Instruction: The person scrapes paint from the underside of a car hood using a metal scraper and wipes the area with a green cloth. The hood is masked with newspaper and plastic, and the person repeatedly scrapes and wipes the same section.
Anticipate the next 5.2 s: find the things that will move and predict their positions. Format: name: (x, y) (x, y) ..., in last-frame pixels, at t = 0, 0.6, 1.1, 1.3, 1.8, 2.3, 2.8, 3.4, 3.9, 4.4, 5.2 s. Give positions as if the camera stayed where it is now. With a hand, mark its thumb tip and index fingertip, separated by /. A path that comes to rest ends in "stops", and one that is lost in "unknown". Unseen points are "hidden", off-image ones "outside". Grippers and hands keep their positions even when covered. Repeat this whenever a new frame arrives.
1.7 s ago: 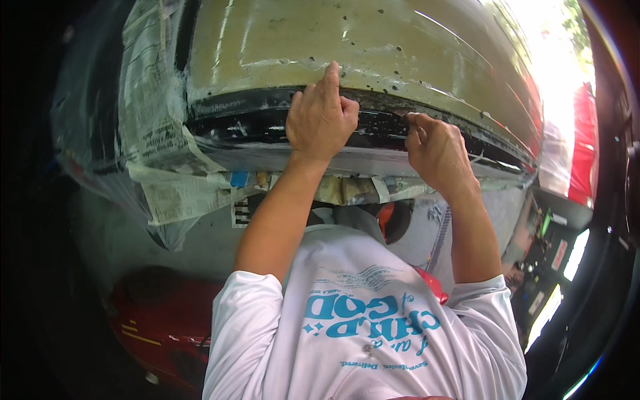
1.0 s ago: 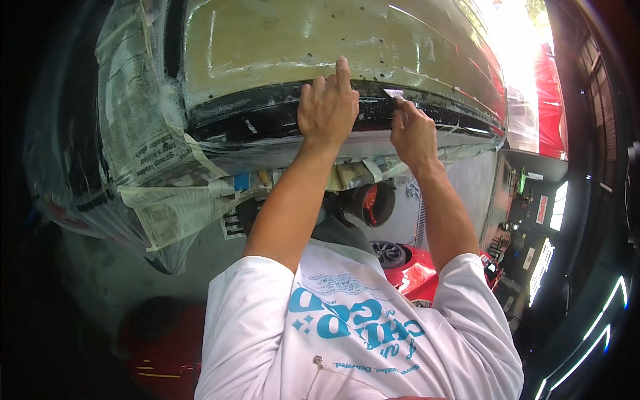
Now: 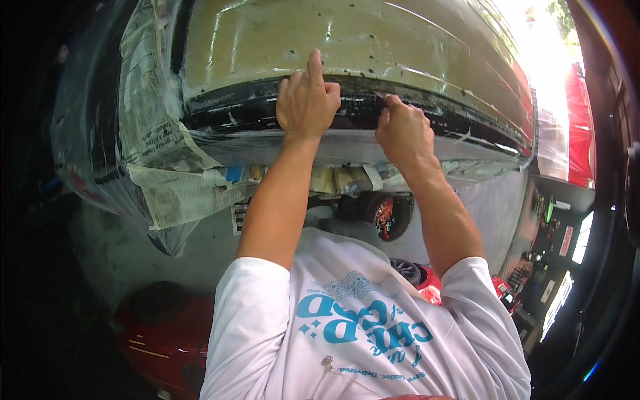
metal paint scraper: (386, 100) (381, 96) (383, 87) (383, 94) (382, 94) (387, 93) (377, 92) (375, 93) (379, 89) (379, 96) (374, 92)
right hand: (386, 111)/(388, 101) (384, 110)/(385, 98) (384, 97)/(383, 90) (384, 108)/(384, 98) (384, 107)/(386, 96) (388, 104)/(390, 94) (380, 103)/(381, 92) (376, 108)/(379, 96) (381, 103)/(383, 91) (379, 107)/(382, 96) (372, 102)/(374, 90)

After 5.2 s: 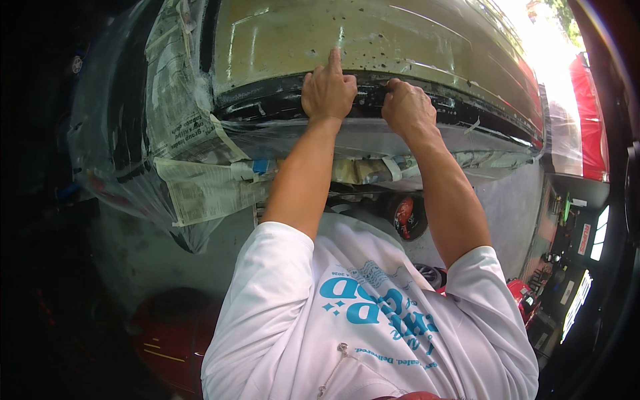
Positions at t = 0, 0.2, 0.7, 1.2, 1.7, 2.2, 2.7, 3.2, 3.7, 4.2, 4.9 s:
metal paint scraper: (389, 86) (387, 85) (442, 109) (461, 163) (469, 178) (478, 185) (477, 179) (485, 129) (480, 107) (478, 96) (458, 100)
left hand: (343, 75)/(334, 47) (344, 76)/(334, 47) (347, 78)/(345, 63) (398, 103)/(395, 79) (381, 102)/(375, 80) (414, 100)/(417, 82) (378, 78)/(378, 64) (378, 84)/(377, 72) stops
right hand: (388, 95)/(389, 84) (381, 101)/(382, 90) (442, 119)/(442, 106) (461, 169)/(460, 159) (471, 181)/(464, 178) (479, 192)/(473, 191) (481, 189)/(476, 180) (483, 133)/(478, 132) (479, 110)/(482, 109) (476, 97)/(479, 99) (460, 101)/(468, 107)

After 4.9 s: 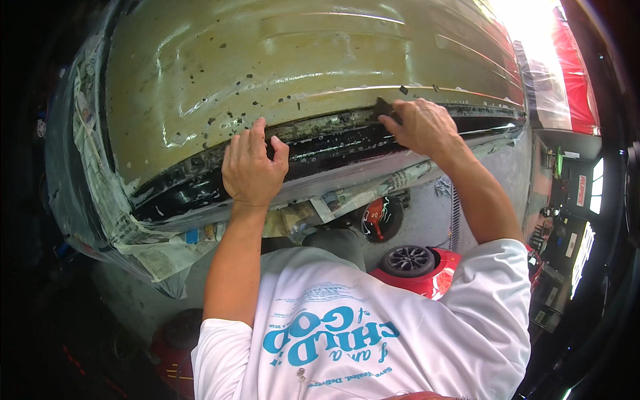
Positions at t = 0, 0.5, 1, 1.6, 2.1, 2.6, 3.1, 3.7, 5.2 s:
metal paint scraper: (392, 114) (460, 106) (437, 221) (393, 277) (389, 266) (402, 250) (407, 248) (445, 146) (438, 180)
left hand: (272, 138)/(264, 119) (271, 135)/(263, 116) (271, 127)/(262, 112) (269, 123)/(261, 111) (297, 119)/(295, 105) (403, 95)/(413, 91) (280, 125)/(289, 117) (264, 131)/(256, 119) (282, 125)/(268, 111)
right hand: (394, 116)/(409, 119) (453, 108)/(462, 114) (430, 218)/(427, 219) (387, 281)/(389, 279) (385, 268)/(386, 266) (397, 249)/(395, 250) (402, 245)/(403, 245) (442, 156)/(435, 150) (437, 189)/(433, 179)

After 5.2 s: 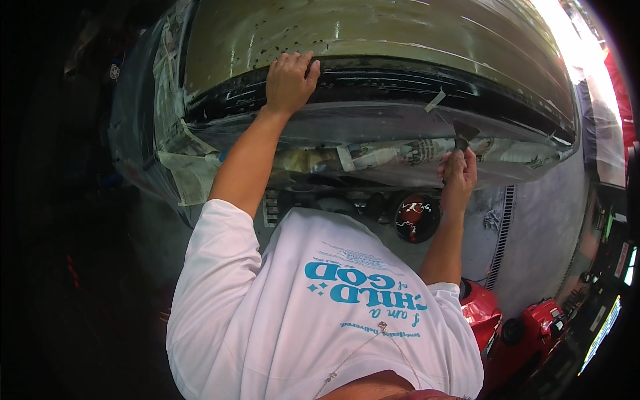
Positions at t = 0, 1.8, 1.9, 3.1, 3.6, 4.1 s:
metal paint scraper: (461, 144) (377, 69) (382, 70) (409, 63) (401, 64) (392, 57)
left hand: (316, 63)/(308, 55) (306, 73)/(303, 66) (306, 73)/(303, 66) (304, 70)/(302, 62) (306, 66)/(303, 59) (305, 62)/(301, 56)
right hand: (458, 151)/(457, 145) (390, 78)/(379, 67) (391, 79)/(380, 68) (414, 69)/(413, 62) (407, 71)/(404, 58) (400, 66)/(398, 55)

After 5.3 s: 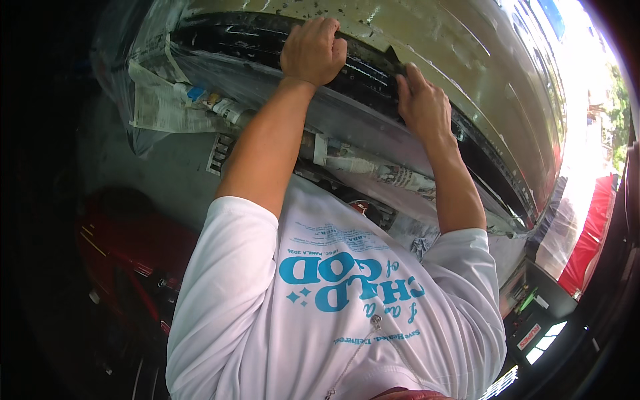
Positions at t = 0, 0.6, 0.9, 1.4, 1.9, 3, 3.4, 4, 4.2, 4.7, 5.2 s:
metal paint scraper: (399, 67) (369, 41) (464, 86) (459, 89) (456, 85) (455, 77) (454, 76) (465, 81) (446, 71) (451, 81) (453, 77)
left hand: (336, 37)/(338, 28) (339, 38)/(340, 27) (345, 46)/(345, 36) (278, 11)/(270, 6) (325, 30)/(309, 30) (343, 33)/(344, 28) (293, 0)/outside (168, 88)/(166, 82) (136, 167)/(132, 161) (118, 180)/(115, 177) (132, 203)/(124, 201)
right hand: (400, 79)/(407, 67) (371, 55)/(380, 46) (457, 94)/(454, 86) (450, 94)/(458, 89) (448, 89)/(456, 86) (445, 84)/(455, 81) (445, 82)/(453, 79) (455, 87)/(464, 85) (437, 80)/(449, 75) (442, 86)/(453, 84) (443, 82)/(454, 80)

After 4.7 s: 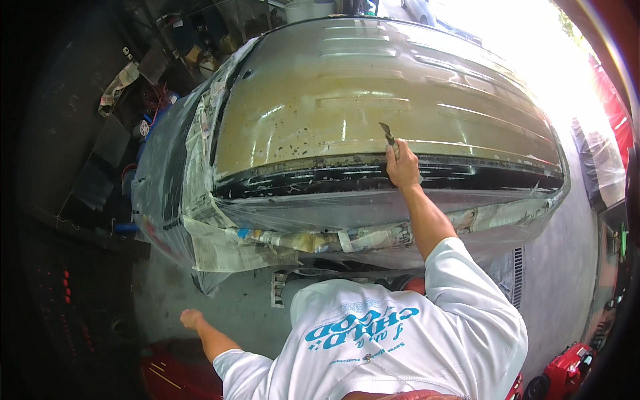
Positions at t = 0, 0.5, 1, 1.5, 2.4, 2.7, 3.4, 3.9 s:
left hand: (190, 312)/(187, 310) (207, 328)/(199, 328) (285, 181)/(273, 171) (328, 160)/(326, 164) (323, 160)/(318, 156) (322, 160)/(319, 156) (320, 159)/(320, 156) (285, 170)/(281, 169)

